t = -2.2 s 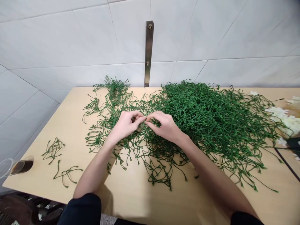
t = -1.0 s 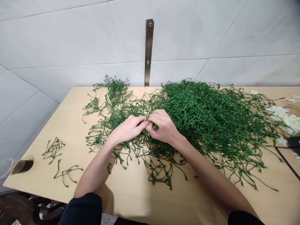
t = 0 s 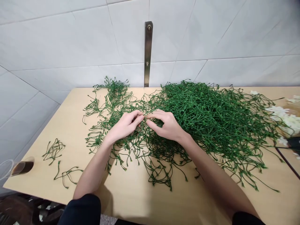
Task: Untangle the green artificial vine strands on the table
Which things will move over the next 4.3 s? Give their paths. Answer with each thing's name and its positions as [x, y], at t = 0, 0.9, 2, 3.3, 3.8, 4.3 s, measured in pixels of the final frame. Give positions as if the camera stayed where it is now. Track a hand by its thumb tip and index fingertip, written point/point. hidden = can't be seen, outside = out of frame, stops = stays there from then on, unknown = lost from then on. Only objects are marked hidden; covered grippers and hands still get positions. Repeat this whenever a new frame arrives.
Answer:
long green artificial vine strand: [145, 118] [150, 122] [153, 129] [146, 131] [145, 130] [142, 128]
left hand: [145, 117]/[144, 121] [146, 124]/[147, 126] [144, 125]/[146, 130] [145, 129]/[142, 136] [146, 128]/[141, 137] [142, 125]/[139, 132]
right hand: [148, 121]/[145, 122] [150, 124]/[150, 129] [149, 126]/[153, 132] [145, 130]/[147, 136] [147, 131]/[149, 137] [144, 126]/[145, 130]

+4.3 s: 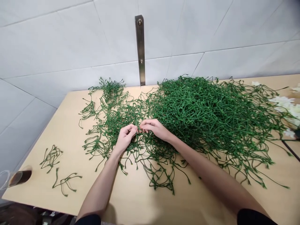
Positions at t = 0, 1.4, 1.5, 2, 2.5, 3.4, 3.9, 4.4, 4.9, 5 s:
left hand: [139, 127]/[136, 134] [141, 129]/[138, 137] [141, 130]/[138, 137] [140, 129]/[135, 137] [137, 127]/[136, 134] [142, 130]/[137, 137] [143, 131]/[139, 139] [144, 130]/[141, 137] [135, 126]/[135, 131] [136, 126]/[135, 131]
right hand: [142, 127]/[142, 131] [141, 130]/[142, 135] [141, 130]/[144, 136] [143, 130]/[144, 136] [141, 127]/[141, 130] [145, 131]/[146, 137] [145, 135]/[150, 139] [144, 133]/[148, 138] [146, 122]/[140, 126] [141, 124]/[139, 127]

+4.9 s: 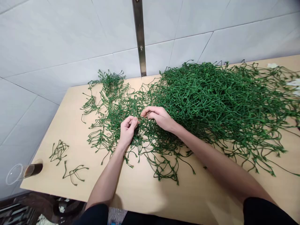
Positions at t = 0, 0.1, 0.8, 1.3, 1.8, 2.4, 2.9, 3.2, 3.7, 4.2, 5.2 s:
long green artificial vine strand: [140, 117] [140, 117] [140, 119] [139, 121] [138, 118] [163, 85] [196, 69] [202, 67] [217, 60] [158, 91] [144, 112]
loose pile of small green sprigs: [117, 119] [117, 119] [117, 119] [117, 119] [117, 119] [117, 119] [117, 119] [118, 120] [102, 119] stops
left hand: [137, 118]/[137, 124] [137, 118]/[137, 124] [138, 118]/[138, 123] [137, 117]/[136, 125] [135, 116]/[140, 117] [129, 114]/[131, 105] [118, 105]/[124, 108] [144, 145]/[144, 139] [115, 130]/[120, 120] [146, 111]/[147, 111] [146, 116]/[140, 114]
right hand: [148, 114]/[141, 118] [143, 116]/[141, 119] [143, 119]/[140, 123] [147, 119]/[142, 126] [138, 119]/[142, 125] [160, 92]/[158, 95] [205, 58]/[198, 72] [216, 51]/[200, 68] [231, 48]/[217, 71] [158, 94]/[157, 97] [142, 115]/[146, 114]

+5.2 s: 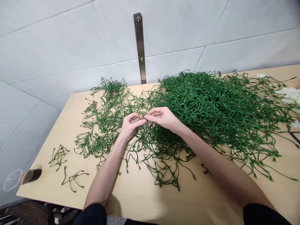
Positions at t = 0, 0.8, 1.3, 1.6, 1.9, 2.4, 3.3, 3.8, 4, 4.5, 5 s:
left hand: [146, 121]/[141, 119] [148, 119]/[144, 124] [149, 120]/[144, 129] [149, 121]/[148, 129] [149, 121]/[147, 128] [145, 117]/[142, 126] [148, 120]/[143, 129] stops
right hand: [143, 120]/[146, 119] [146, 120]/[148, 123] [148, 121]/[149, 124] [150, 122]/[152, 128] [150, 123]/[151, 128] [142, 127]/[148, 121] [145, 126]/[150, 123] [145, 126]/[149, 124] [146, 127]/[152, 123] [146, 123]/[147, 127] [148, 125]/[150, 129]

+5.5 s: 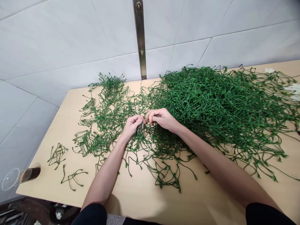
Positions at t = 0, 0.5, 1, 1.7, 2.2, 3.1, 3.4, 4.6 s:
left hand: [145, 116]/[143, 124] [144, 115]/[140, 120] [148, 121]/[143, 121] [151, 122]/[148, 127] [146, 118]/[143, 123] stops
right hand: [151, 120]/[151, 124] [145, 119]/[146, 121] [147, 119]/[147, 122] [149, 121]/[150, 127] [145, 117]/[147, 120] [149, 119]/[151, 125] [151, 118]/[152, 125] [153, 122]/[151, 122]

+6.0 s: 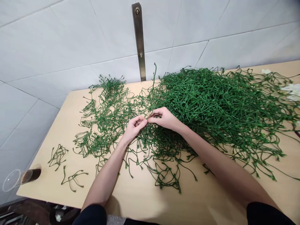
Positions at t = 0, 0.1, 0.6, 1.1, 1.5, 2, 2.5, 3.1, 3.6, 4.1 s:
long green artificial vine strand: [150, 112] [149, 114] [147, 117] [147, 117] [149, 118] [148, 119] [148, 120] [147, 120] [145, 119] [143, 120]
left hand: [149, 121]/[146, 124] [147, 119]/[145, 125] [149, 120]/[143, 126] [148, 118]/[146, 127] [149, 120]/[144, 129] [149, 121]/[144, 130] [149, 119]/[144, 131] [147, 118]/[145, 130] [142, 115]/[142, 127] [142, 115]/[141, 128]
right hand: [148, 120]/[148, 122] [149, 120]/[149, 123] [149, 122]/[146, 125] [147, 122]/[148, 126] [148, 123]/[150, 127] [147, 123]/[151, 130] [149, 122]/[156, 126] [150, 123]/[154, 125] [148, 118]/[148, 125] [145, 122]/[145, 125]

